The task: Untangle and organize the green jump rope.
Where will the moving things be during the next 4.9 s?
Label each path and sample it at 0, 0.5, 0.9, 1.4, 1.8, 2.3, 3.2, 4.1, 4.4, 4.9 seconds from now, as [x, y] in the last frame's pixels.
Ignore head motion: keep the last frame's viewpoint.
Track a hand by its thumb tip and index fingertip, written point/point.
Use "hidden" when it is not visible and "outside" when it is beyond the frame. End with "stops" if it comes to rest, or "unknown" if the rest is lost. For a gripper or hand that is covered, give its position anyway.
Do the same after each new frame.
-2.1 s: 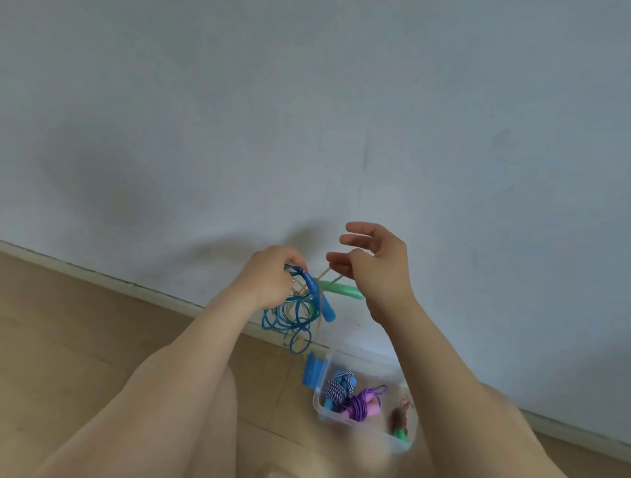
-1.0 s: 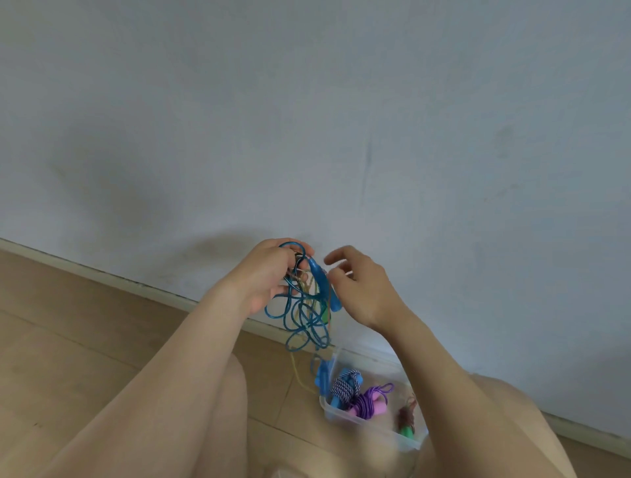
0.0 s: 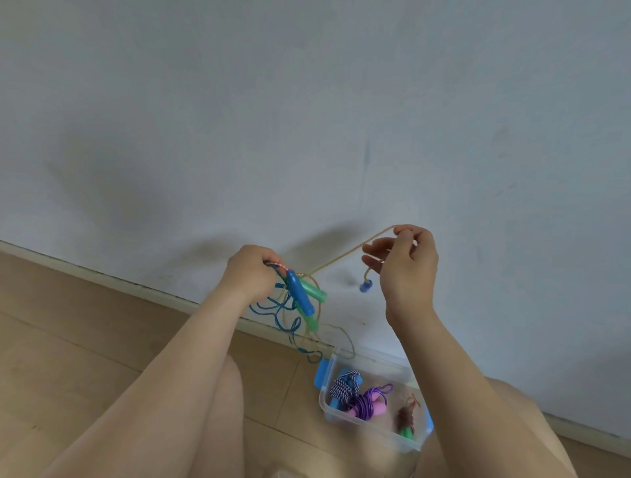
blue jump rope with green handles: [289, 310] [280, 315] [288, 307] [302, 308] [309, 305] [310, 326] [306, 335] [318, 335] [298, 340] [311, 358]
tan jump rope with blue handles: [317, 278] [323, 295] [312, 302] [315, 316] [315, 286] [318, 300] [334, 302] [337, 282] [337, 275] [343, 283]
left hand: [258, 273]/[285, 274] [263, 272]/[291, 264] [302, 267]/[316, 250] [294, 278]/[332, 250] [310, 296]/[305, 295] [281, 243]/[293, 250] [272, 235]/[285, 239] [256, 222]/[275, 248] [274, 212]/[283, 249] [322, 279]/[324, 285]
right hand: [410, 239]/[393, 235] [377, 252]/[360, 255] [320, 290]/[312, 269] [316, 295]/[325, 305] [327, 282]/[313, 271] [343, 308]/[326, 275] [352, 315]/[344, 285] [348, 243]/[341, 280] [356, 243]/[353, 286] [368, 228]/[342, 262]

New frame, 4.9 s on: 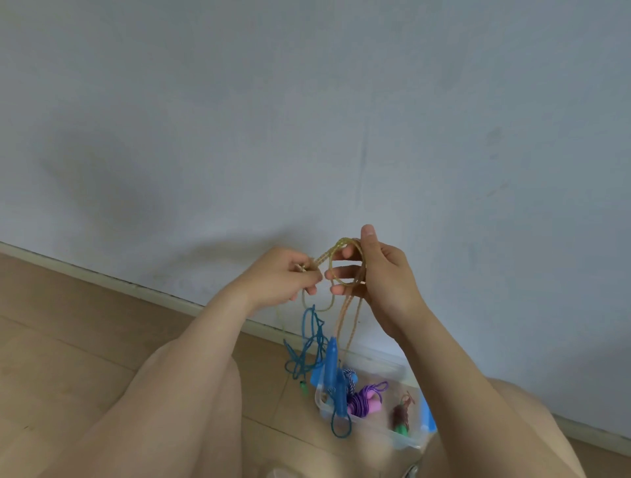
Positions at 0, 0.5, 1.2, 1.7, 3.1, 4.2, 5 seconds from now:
blue jump rope with green handles: [309, 355] [277, 329] [269, 346] [282, 356] [307, 361] [275, 392] [275, 403]
tan jump rope with blue handles: [340, 281] [318, 281] [320, 259] [318, 260] [311, 251] [311, 283] [314, 275]
left hand: [320, 277]/[321, 283] [278, 235]/[282, 227] [245, 232]/[247, 231] [286, 227]/[287, 235] [301, 257]/[295, 245] [303, 259]/[313, 251] [301, 247]/[310, 243]
right hand: [365, 227]/[340, 260] [334, 276]/[329, 285] [380, 243]/[368, 245] [357, 256]/[347, 268] [400, 220]/[371, 248] [318, 279]/[331, 265] [339, 288]/[354, 311]

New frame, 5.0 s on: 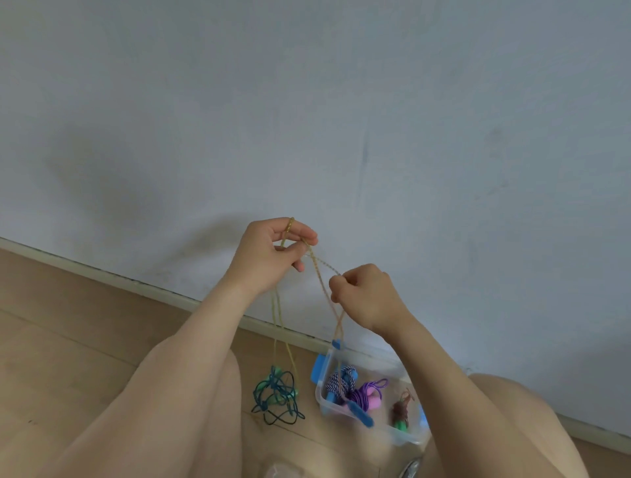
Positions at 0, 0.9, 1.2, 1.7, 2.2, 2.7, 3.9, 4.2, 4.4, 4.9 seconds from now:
blue jump rope with green handles: [277, 396] [284, 407] [284, 407] [284, 407] [284, 407] [284, 407] [306, 410] [278, 403] [273, 394] [294, 405]
tan jump rope with blue handles: [315, 272] [311, 287] [288, 293] [318, 267] [343, 261] [313, 286] [357, 278] [356, 291] [345, 291] [324, 272]
left hand: [302, 244]/[312, 240] [324, 241]/[309, 254] [301, 217]/[294, 235] [285, 243]/[304, 229] [323, 279]/[331, 301] [280, 251]/[290, 268] [346, 343]/[336, 347] [309, 304]/[298, 315] [322, 287]/[330, 303] [303, 298]/[313, 281]
right hand: [340, 285]/[354, 307] [361, 271]/[362, 299] [329, 314]/[315, 283] [323, 247]/[311, 274] [373, 230]/[352, 260] [361, 345]/[390, 354] [417, 231]/[395, 234] [386, 247]/[364, 262] [354, 263]/[357, 297] [343, 255]/[345, 288]

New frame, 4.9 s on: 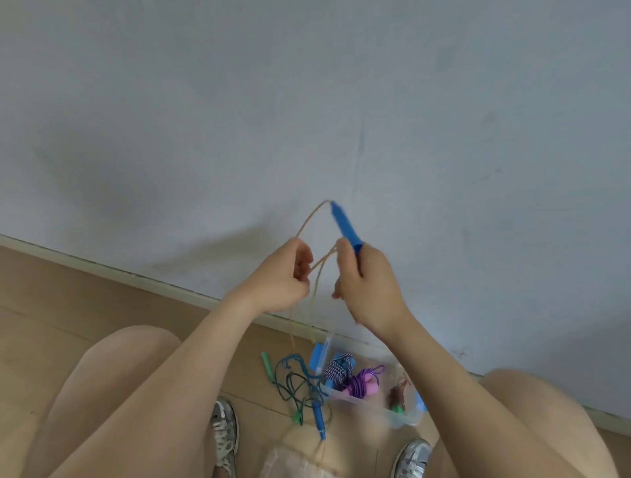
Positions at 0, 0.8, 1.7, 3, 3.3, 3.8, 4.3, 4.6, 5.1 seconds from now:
blue jump rope with green handles: [295, 384] [278, 369] [262, 384] [269, 392] stops
tan jump rope with blue handles: [322, 258] [314, 261] [357, 272] [359, 254] [356, 261] [339, 268] [365, 256] [360, 272] [357, 273]
left hand: [302, 285]/[311, 267] [300, 230]/[307, 254] [287, 296]/[280, 323] [272, 303]/[268, 308] [298, 279]/[297, 291] [304, 275]/[317, 263] [320, 296]/[318, 307] [306, 234]/[308, 255] [354, 246]/[351, 265]
right hand: [340, 240]/[343, 273] [328, 251]/[309, 273] [383, 222]/[364, 236] [409, 219]/[386, 253] [386, 232]/[372, 264] [351, 229]/[349, 273] [416, 213]/[385, 234] [408, 271]/[414, 288] [351, 267]/[345, 269]

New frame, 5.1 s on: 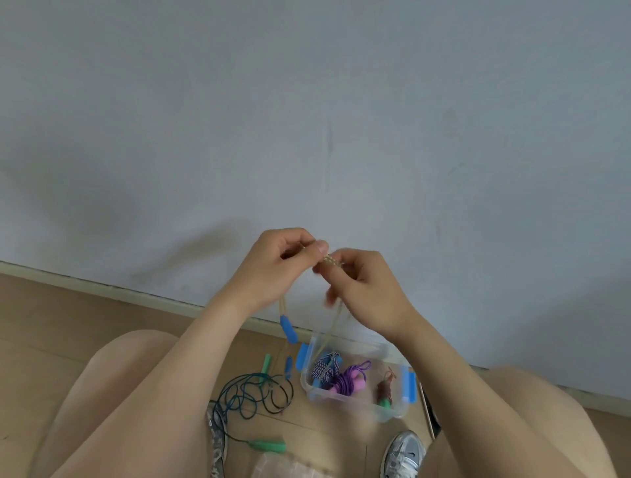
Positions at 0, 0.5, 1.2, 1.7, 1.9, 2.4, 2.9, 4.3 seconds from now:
tan jump rope with blue handles: [328, 271] [351, 237] [331, 275] [315, 312] [320, 312] [307, 300] [309, 286] [311, 301]
left hand: [323, 245]/[322, 264] [313, 241]/[324, 272] [305, 253]/[308, 290] [314, 257]/[311, 288] [311, 255]/[312, 286] [322, 260]/[318, 289] [334, 285]/[321, 297] [294, 309]/[297, 313]
right hand: [322, 266]/[316, 268] [383, 250]/[389, 246] [391, 228]/[388, 233] [327, 279]/[310, 253] [332, 266]/[319, 268] [342, 271]/[326, 252] [350, 241]/[349, 256] [312, 316]/[322, 319]

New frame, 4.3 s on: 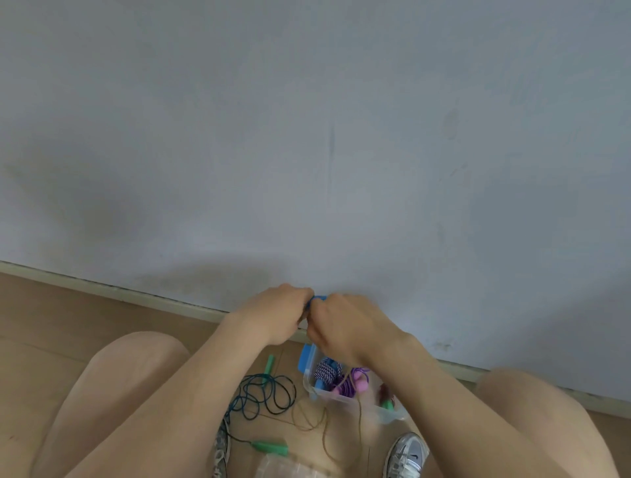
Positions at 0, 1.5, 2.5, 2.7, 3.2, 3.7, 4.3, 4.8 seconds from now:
tan jump rope with blue handles: [314, 303] [328, 289] [320, 233] [317, 233] [329, 282] [331, 269] [324, 253] [316, 256]
left hand: [297, 311]/[300, 315] [322, 290]/[329, 290] [308, 233]/[315, 221] [307, 233]/[314, 223] [319, 277]/[330, 279] [316, 223]/[317, 254] [296, 223]/[303, 238] [314, 238]/[302, 239]
right hand: [314, 317]/[325, 320] [337, 270]/[334, 282] [333, 259]/[323, 272] [328, 261]/[310, 276] [335, 268]/[331, 270] [338, 264]/[328, 263] [334, 264]/[316, 277] [315, 269]/[303, 283]

